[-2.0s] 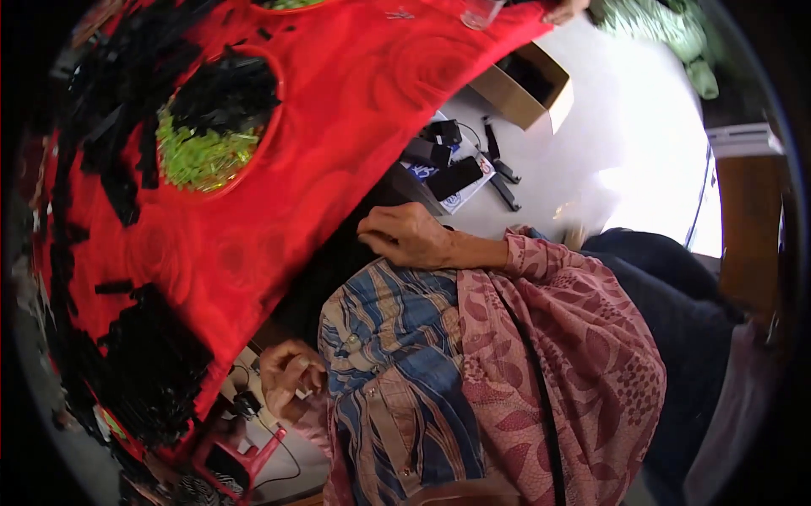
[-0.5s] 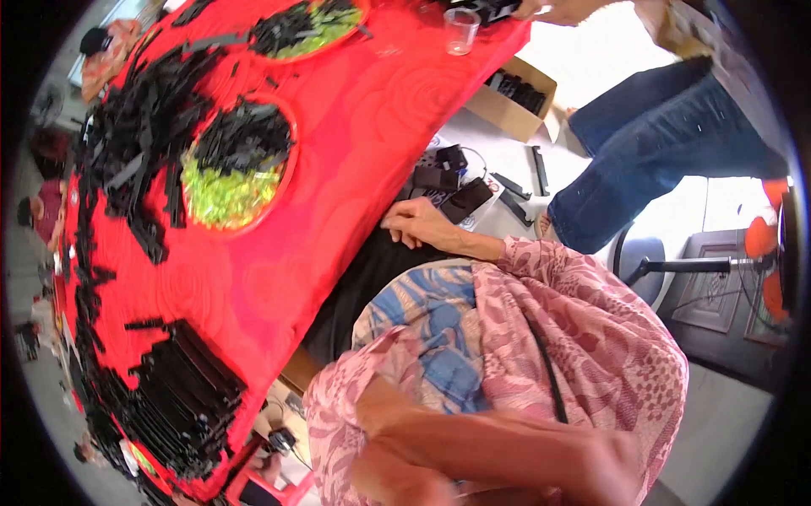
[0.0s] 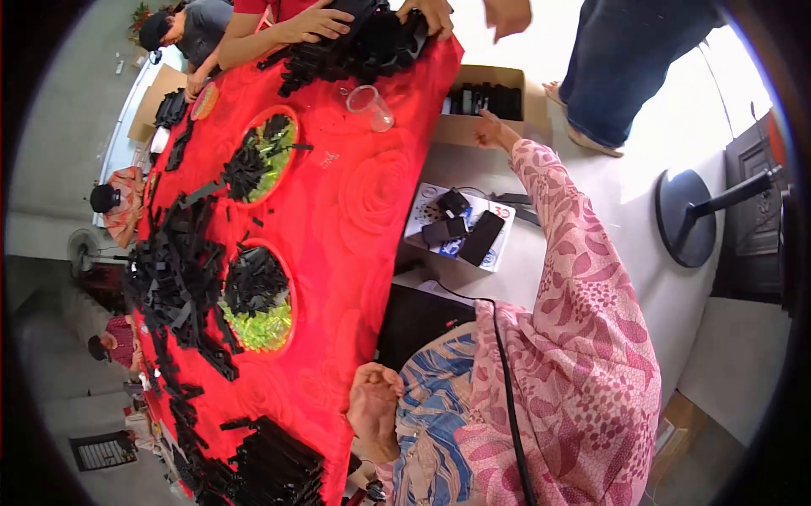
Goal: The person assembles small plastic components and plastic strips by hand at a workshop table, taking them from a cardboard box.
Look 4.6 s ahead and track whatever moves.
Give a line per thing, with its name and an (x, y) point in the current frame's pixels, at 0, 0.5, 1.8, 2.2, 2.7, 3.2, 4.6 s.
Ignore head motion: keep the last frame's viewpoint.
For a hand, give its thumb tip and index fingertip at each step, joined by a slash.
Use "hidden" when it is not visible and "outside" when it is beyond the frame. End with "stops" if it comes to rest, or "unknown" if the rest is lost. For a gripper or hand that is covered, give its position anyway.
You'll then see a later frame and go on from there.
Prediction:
left hand: (352, 388)/(378, 367) (367, 380)/(383, 358) (379, 370)/(391, 357) (378, 369)/(390, 358) (392, 367)/(398, 355) (395, 361)/(403, 350) (385, 387)/(390, 374)
right hand: (476, 108)/(468, 125) (483, 197)/(486, 204) (485, 264)/(488, 267) (485, 274)/(488, 275) (494, 274)/(498, 270) (491, 247)/(493, 248) (305, 335)/(298, 330)

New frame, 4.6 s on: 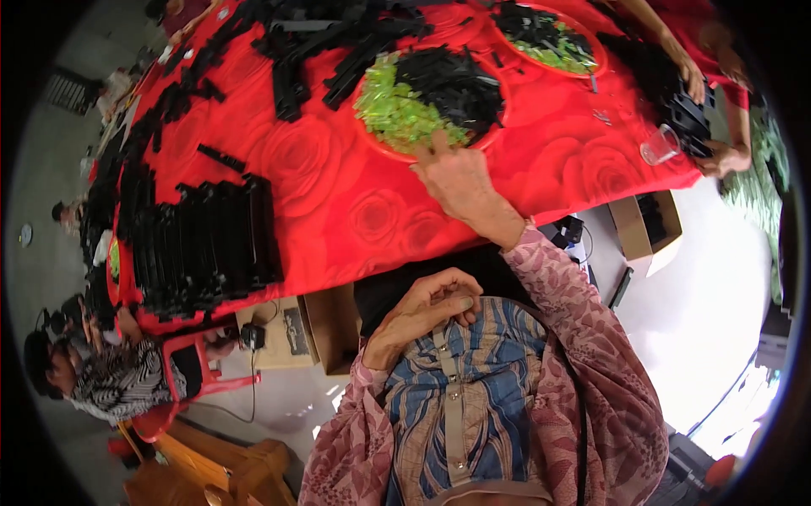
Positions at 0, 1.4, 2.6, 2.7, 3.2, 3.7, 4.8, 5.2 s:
long black plastic housing: (222, 158) (222, 158) (262, 128) (206, 145) (306, 103) (355, 186) (421, 249) (401, 249)
orange bowl of green vials and black strips: (431, 104) (456, 123) stops
left hand: (471, 300)/(478, 293) (374, 152)/(376, 144) (268, 132)/(251, 135) (252, 133)/(238, 131) (319, 148)/(303, 126) (361, 257)/(354, 211) (400, 255)/(431, 247) (381, 253)/(412, 243)
right hand: (431, 172)/(432, 162) (511, 198)/(511, 185) (502, 210)/(502, 197) (495, 209)/(494, 196) (499, 209)/(497, 197) (433, 186)/(431, 171) (484, 171)/(479, 159) (489, 169)/(485, 162)

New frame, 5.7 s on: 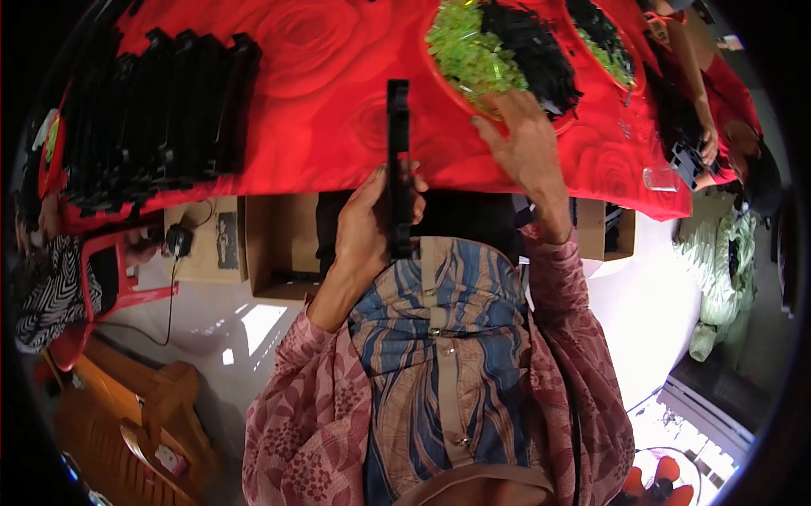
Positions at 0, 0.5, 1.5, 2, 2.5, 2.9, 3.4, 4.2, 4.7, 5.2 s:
long black plastic housing: (399, 168) (403, 168) (406, 167) (404, 168) (403, 169) (412, 180) (422, 172) (425, 154) stops
small yellow-green vial: hidden hidden hidden hidden hidden (509, 127) (467, 166) (437, 171) hidden hidden
right hand: (481, 121)/(487, 102) (483, 124)/(488, 105) (493, 132)/(497, 113) (503, 137)/(501, 112) (505, 135)/(507, 111) (513, 134)/(508, 115) (482, 155)/(484, 143) (444, 168)/(451, 159) (439, 175)/(441, 160) (435, 176)/(432, 158)

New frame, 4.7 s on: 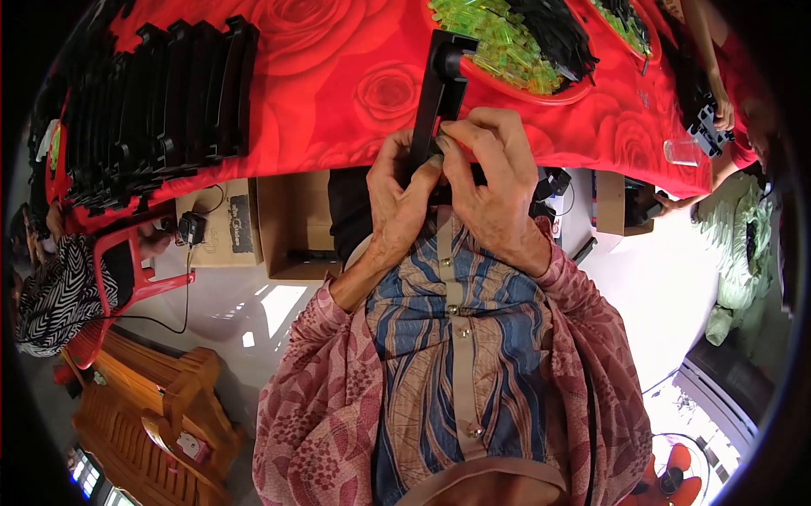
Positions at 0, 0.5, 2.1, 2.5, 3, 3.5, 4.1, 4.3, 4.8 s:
long black plastic housing: (431, 120) (434, 126) (454, 132) (453, 131) (454, 136) (437, 138) (444, 139) (452, 139) (445, 142)
small yellow-green vial: hidden hidden hidden (448, 149) (448, 158) (444, 161) (440, 164) (445, 160) (437, 164)
left hand: (438, 160)/(430, 139) (439, 162)/(432, 143) (433, 169)/(435, 158) (436, 164)/(440, 161) (437, 160)/(435, 150) (426, 161)/(431, 154) (430, 160)/(431, 153) (433, 170)/(437, 152) (422, 170)/(426, 157)
right hand: (452, 144)/(454, 128) (449, 146)/(444, 126) (461, 143)/(495, 87) (465, 133)/(476, 94) (460, 144)/(470, 118) (446, 156)/(453, 126) (453, 150)/(461, 126) (458, 146)/(466, 125) (453, 152)/(462, 123)

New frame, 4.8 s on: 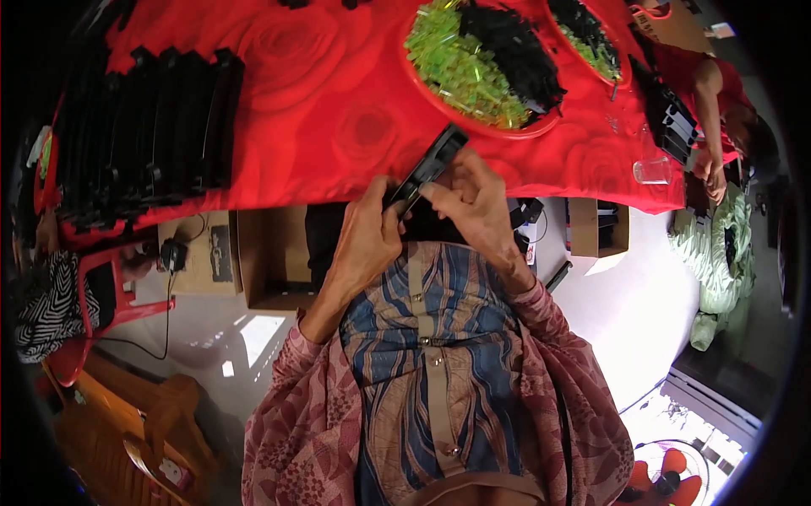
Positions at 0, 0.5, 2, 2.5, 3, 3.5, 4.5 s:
long black plastic housing: (417, 180) (430, 171) (409, 237) (396, 235) (369, 213) (376, 200) (395, 206)
small yellow-green vial: (409, 201) (423, 192) hidden hidden hidden hidden hidden
thin black plastic strip: hidden hidden hidden hidden hidden (553, 105) (421, 185)
left hand: (395, 207)/(399, 194) (407, 204)/(407, 179) (391, 252)/(392, 234) (393, 249)/(402, 213) (362, 227)/(370, 200) (360, 198)/(382, 191) (371, 205)/(399, 197)
right hand: (424, 189)/(433, 161) (440, 176)/(451, 141) (421, 254)/(423, 234) (419, 249)/(415, 229) (555, 113)/(560, 117) (561, 115)/(560, 115) (441, 174)/(440, 167)

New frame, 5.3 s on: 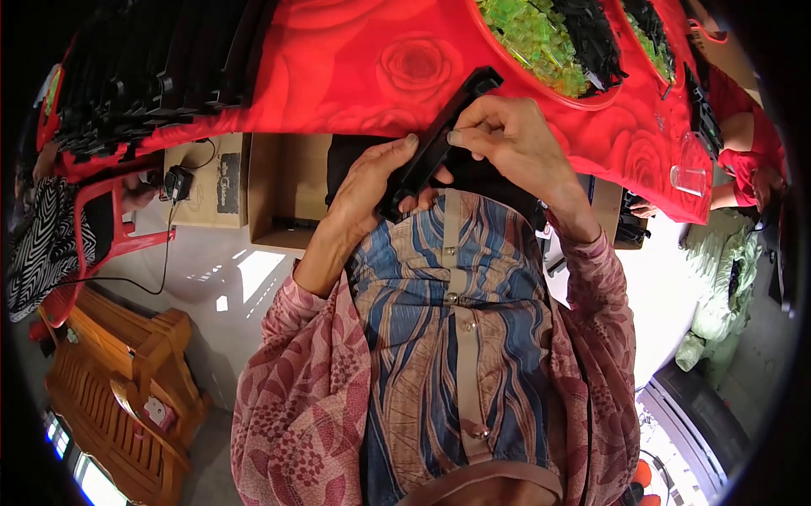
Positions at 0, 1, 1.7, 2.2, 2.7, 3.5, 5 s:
long black plastic housing: (435, 144) (436, 144) (441, 133) (440, 132) (439, 130) (447, 133) (461, 166)
thin black plastic strip: (438, 152) (439, 150) (438, 146) (436, 145) (436, 141) (444, 146) (459, 175)
left hand: (409, 134)/(438, 160) (411, 136)/(436, 154) (419, 155)/(420, 136) (425, 151)/(422, 147) (424, 149)/(418, 143) (430, 156)/(423, 145) (435, 177)/(434, 166)
right hand: (458, 137)/(460, 137) (459, 137)/(462, 142) (456, 137)/(462, 136) (454, 133)/(462, 134) (453, 139)/(457, 136) (459, 140)/(462, 141) (489, 173)/(491, 152)

